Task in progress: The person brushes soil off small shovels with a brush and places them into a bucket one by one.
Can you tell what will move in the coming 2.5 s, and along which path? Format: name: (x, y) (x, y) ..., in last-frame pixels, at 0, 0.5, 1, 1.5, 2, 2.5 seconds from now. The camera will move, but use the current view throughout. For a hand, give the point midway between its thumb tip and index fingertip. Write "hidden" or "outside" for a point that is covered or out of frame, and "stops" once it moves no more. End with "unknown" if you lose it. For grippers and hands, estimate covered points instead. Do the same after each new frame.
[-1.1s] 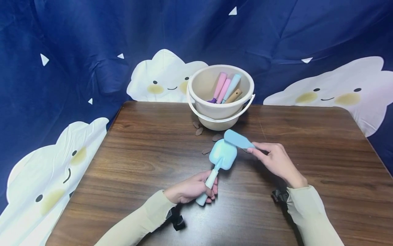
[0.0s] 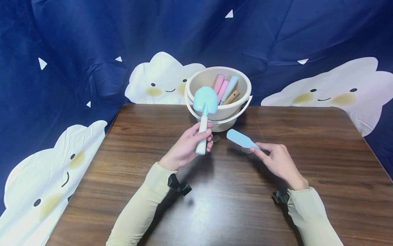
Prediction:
light blue shovel with white grip: (205, 113) (202, 110) (203, 107) (218, 101) stops
light blue brush: (247, 142) (248, 142) (247, 143) (248, 142) (251, 141) (272, 145)
left hand: (217, 130) (212, 115) (206, 116) (204, 118) (207, 140) (190, 160)
right hand: (257, 146) (258, 146) (257, 147) (257, 146) (261, 148) (283, 150)

